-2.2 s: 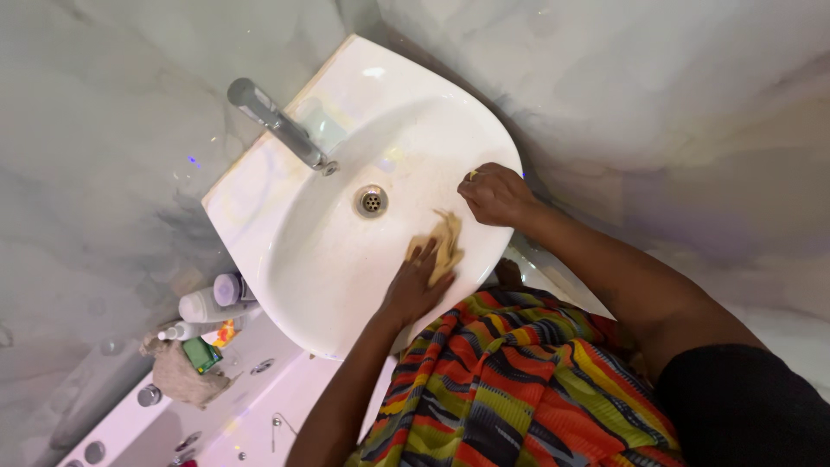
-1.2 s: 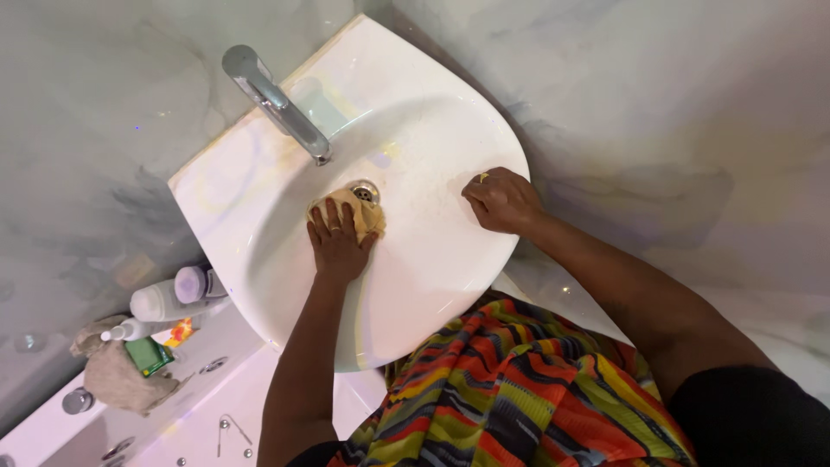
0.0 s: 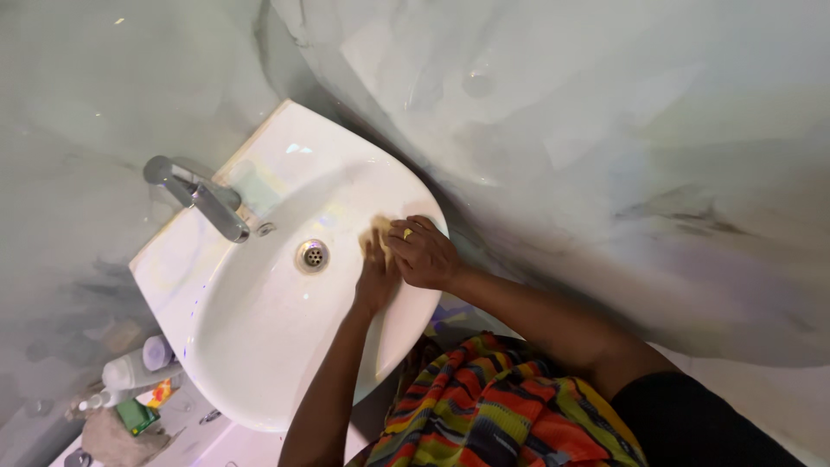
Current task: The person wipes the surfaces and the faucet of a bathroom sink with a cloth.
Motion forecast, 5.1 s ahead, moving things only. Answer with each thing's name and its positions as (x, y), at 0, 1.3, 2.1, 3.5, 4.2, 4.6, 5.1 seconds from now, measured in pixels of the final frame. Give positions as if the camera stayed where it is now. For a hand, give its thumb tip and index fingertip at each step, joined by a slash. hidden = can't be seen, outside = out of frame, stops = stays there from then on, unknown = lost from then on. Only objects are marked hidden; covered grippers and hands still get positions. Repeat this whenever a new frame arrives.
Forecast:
yellow-beige cleaning cloth: (379, 236) (323, 382) (247, 348) (430, 287) (461, 294) (360, 359) (361, 378)
left hand: (398, 259)/(379, 233) (316, 415)/(304, 370) (250, 351)/(196, 336) (441, 328)/(435, 271) (460, 330)/(461, 275) (369, 361)/(370, 325) (355, 376)/(358, 348)
right hand: (398, 247)/(389, 241) (392, 244)/(397, 243) (413, 248)/(419, 245) (444, 225)/(435, 215) (466, 262)/(477, 238) (457, 272)/(480, 240) (457, 283)/(503, 246)

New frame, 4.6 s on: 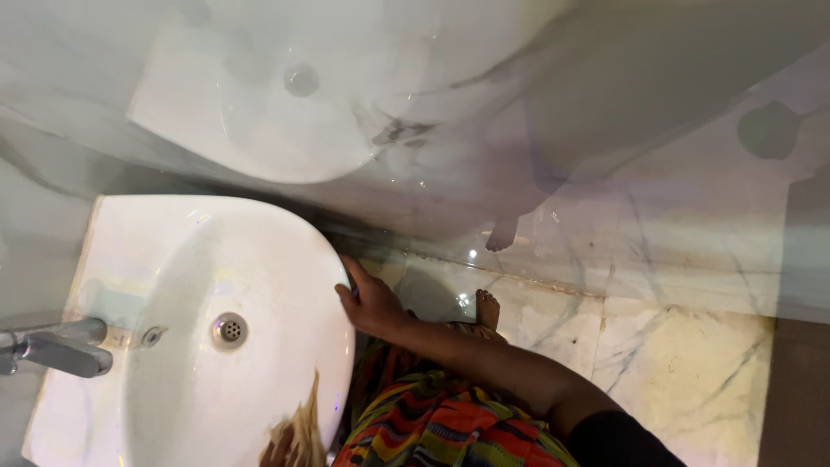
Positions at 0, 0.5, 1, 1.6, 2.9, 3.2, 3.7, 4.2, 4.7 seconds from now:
yellow-beige cleaning cloth: (298, 435) (318, 451) (314, 456) (313, 464) (326, 375) (328, 373) (334, 375) (339, 378) (349, 324)
left hand: (313, 430)/(286, 397) (314, 452)/(295, 426) (315, 463)/(299, 438) outside/(303, 462) (383, 402)/(361, 370) (383, 400)/(361, 368) (386, 407)/(363, 379) (381, 430)/(337, 386) (401, 373)/(356, 324)
right hand: (334, 296)/(340, 255) (340, 306)/(358, 247) (325, 297)/(339, 241) (329, 287)/(338, 239) (326, 429)/(315, 419) (328, 425)/(310, 412) (339, 438)/(306, 422) (350, 414)/(320, 401) (368, 337)/(350, 326)

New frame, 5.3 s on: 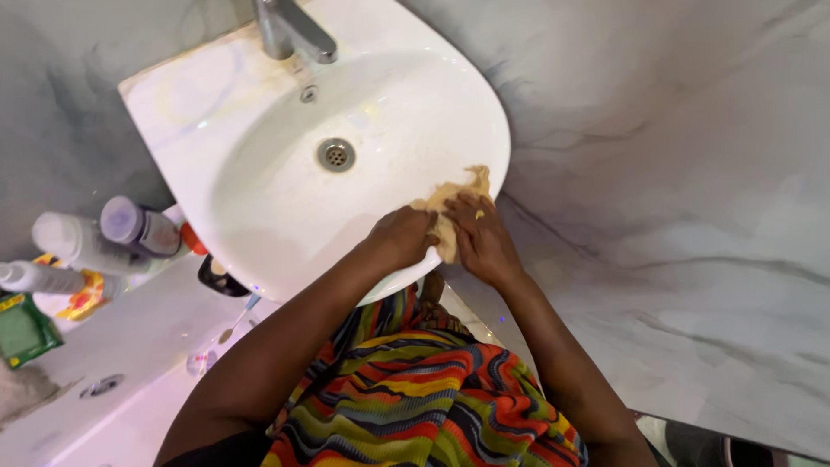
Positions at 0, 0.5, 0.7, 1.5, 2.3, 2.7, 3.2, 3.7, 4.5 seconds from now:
yellow-beige cleaning cloth: (449, 211) (376, 284) (368, 279) (435, 190) (437, 120) (379, 201) (368, 250) (298, 192) (331, 171)
left hand: (437, 244)/(431, 226) (342, 320)/(347, 280) (319, 305)/(317, 275) (325, 279)/(323, 257) (335, 279)/(323, 261) (337, 274)/(326, 240) (360, 264)/(351, 221) (321, 211)/(296, 187) (367, 194)/(347, 162)
right hand: (457, 225)/(444, 208) (385, 298)/(364, 280) (389, 282)/(370, 269) (439, 205)/(430, 189) (423, 136)/(416, 110) (373, 220)/(357, 211) (370, 220)/(362, 213) (375, 205)/(367, 187) (381, 213)/(370, 190)

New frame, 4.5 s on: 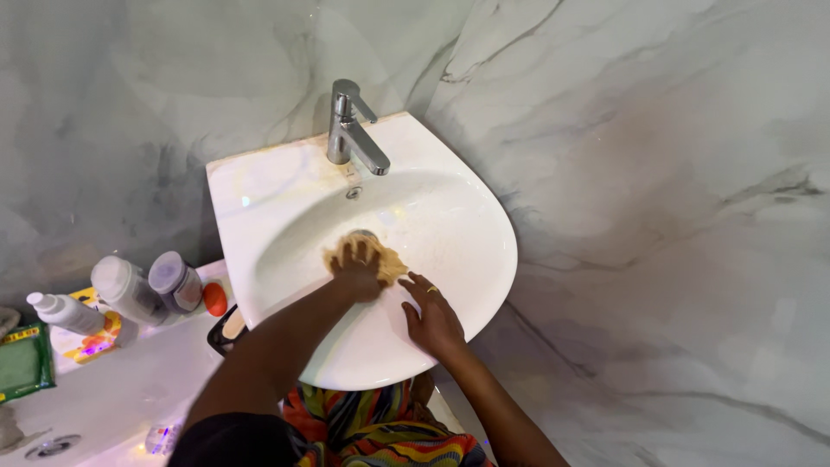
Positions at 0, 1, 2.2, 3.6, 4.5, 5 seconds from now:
yellow-beige cleaning cloth: (366, 257) (412, 269) (417, 308) (303, 348) (283, 297) (284, 297)
left hand: (392, 285)/(381, 252) (424, 299)/(425, 273) (410, 327)/(417, 302) (306, 375)/(308, 338) (281, 315)/(286, 287) (282, 312)/(291, 288)
right hand: (406, 308)/(401, 284) (415, 304)/(419, 277) (430, 320)/(429, 308) (338, 386)/(317, 364) (303, 340)/(298, 320) (305, 337)/(296, 316)

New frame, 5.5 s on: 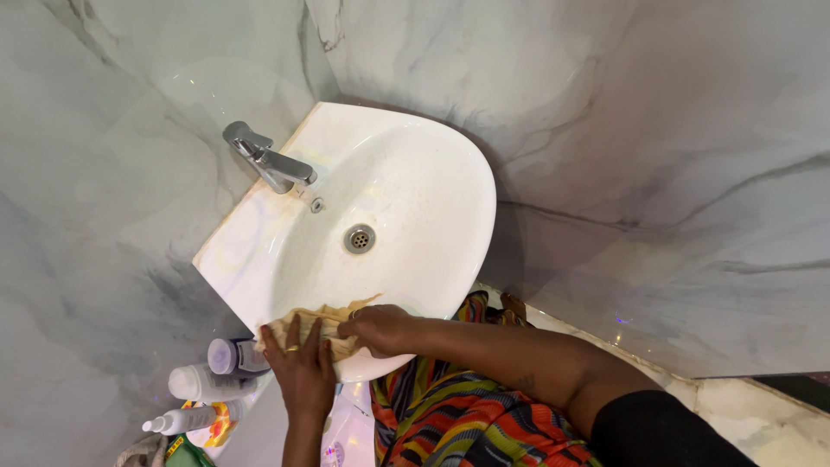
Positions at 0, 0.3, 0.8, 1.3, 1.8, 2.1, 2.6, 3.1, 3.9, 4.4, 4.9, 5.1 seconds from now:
yellow-beige cleaning cloth: (316, 328) (378, 330) (426, 295) (440, 273) (460, 206) (457, 213) (460, 184) (413, 273) (364, 303) (347, 301) (361, 265) (363, 270)
left hand: (325, 343)/(320, 322) (390, 349)/(379, 321) (444, 314)/(427, 281) (466, 290)/(443, 259) (474, 247)/(466, 200) (477, 257)/(461, 208) (492, 222)/(464, 178) (410, 304)/(404, 285) (352, 326)/(354, 322) (352, 311)/(331, 302) (360, 279)/(342, 249) (378, 292)/(355, 268)
right hand: (365, 342)/(343, 335) (416, 339)/(402, 334) (464, 311)/(451, 293) (472, 285)/(463, 268) (493, 212)/(489, 208) (495, 224)/(485, 215) (494, 197)/(485, 189) (443, 298)/(421, 290) (385, 305)/(368, 300) (377, 323)/(366, 317) (386, 300)/(368, 296) (398, 298)/(388, 299)

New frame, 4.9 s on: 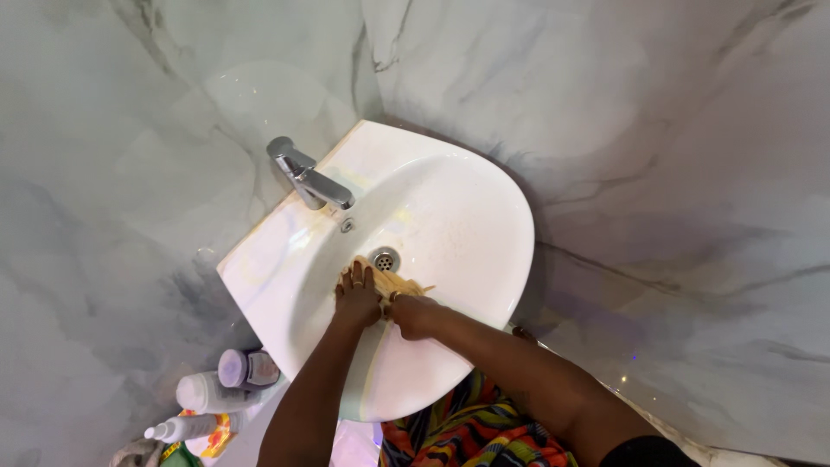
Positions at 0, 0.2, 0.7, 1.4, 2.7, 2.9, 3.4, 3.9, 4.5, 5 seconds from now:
yellow-beige cleaning cloth: (385, 284) (388, 290) (389, 350) (307, 327) (350, 217) (366, 202) (370, 127) (392, 123) (485, 154) (506, 215)
left hand: (382, 298)/(367, 265) (399, 315)/(379, 287) (390, 367)/(379, 368) (299, 330)/(263, 305) (347, 232)/(330, 204) (361, 222)/(352, 198) (373, 141)/(347, 122) (399, 135)/(381, 114) (487, 171)/(475, 149) (502, 234)/(496, 205)
right hand: (407, 324)/(389, 317) (420, 325)/(409, 323) (408, 371)/(413, 364) (354, 389)/(316, 358) (382, 242)/(372, 211) (386, 219)/(376, 188) (402, 163)/(378, 129) (415, 136)/(407, 123) (503, 166)/(500, 163) (520, 234)/(525, 232)

